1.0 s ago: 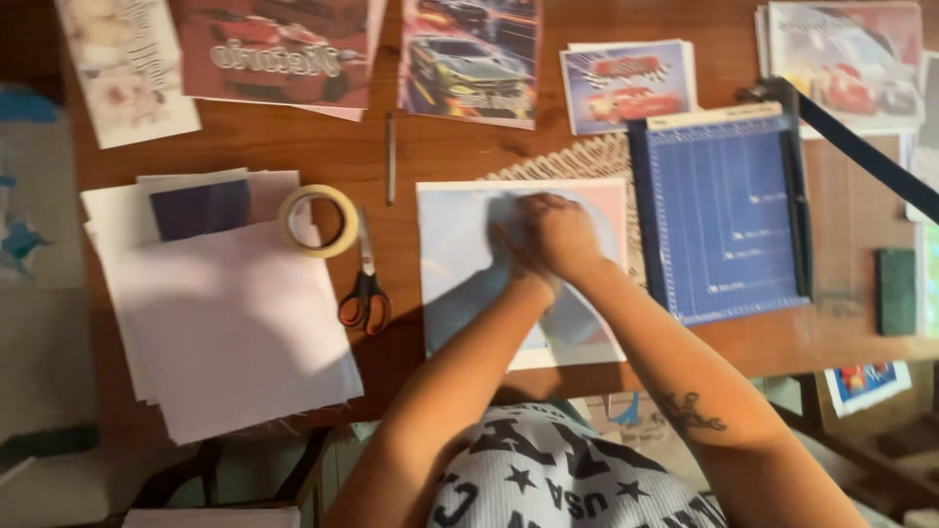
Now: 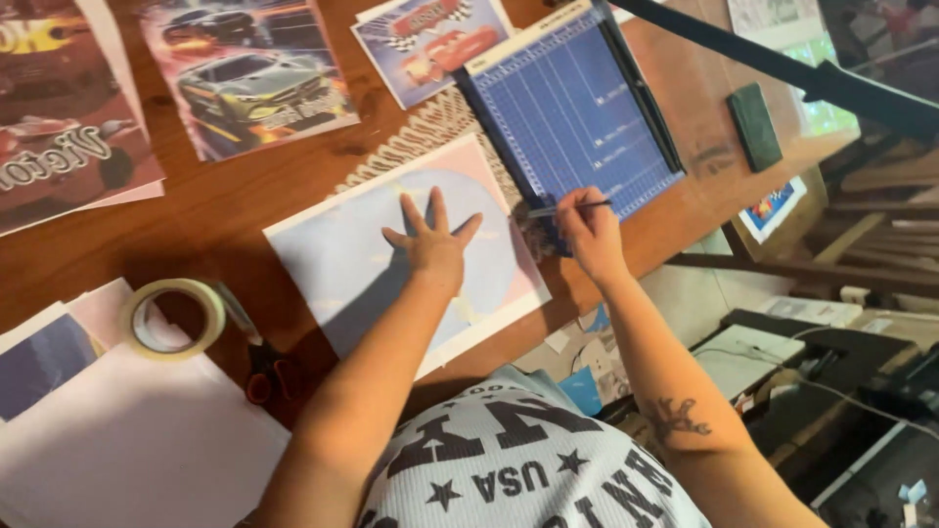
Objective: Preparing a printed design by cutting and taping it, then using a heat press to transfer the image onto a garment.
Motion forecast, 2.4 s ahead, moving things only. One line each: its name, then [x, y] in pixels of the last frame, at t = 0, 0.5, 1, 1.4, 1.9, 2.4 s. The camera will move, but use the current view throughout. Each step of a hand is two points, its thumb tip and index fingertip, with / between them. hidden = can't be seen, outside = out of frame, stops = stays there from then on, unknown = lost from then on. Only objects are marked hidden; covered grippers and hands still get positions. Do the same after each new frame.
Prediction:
slim metal craft knife: [572, 207] [554, 230] [539, 223] [534, 221] [520, 199] [487, 174]
left hand: [444, 282]/[474, 216] [451, 292]/[497, 230] stops
right hand: [563, 208]/[557, 207] [548, 230]/[548, 229] [534, 222]/[535, 221] [529, 221]/[531, 219] [511, 201]/[513, 197] [481, 176]/[482, 173]

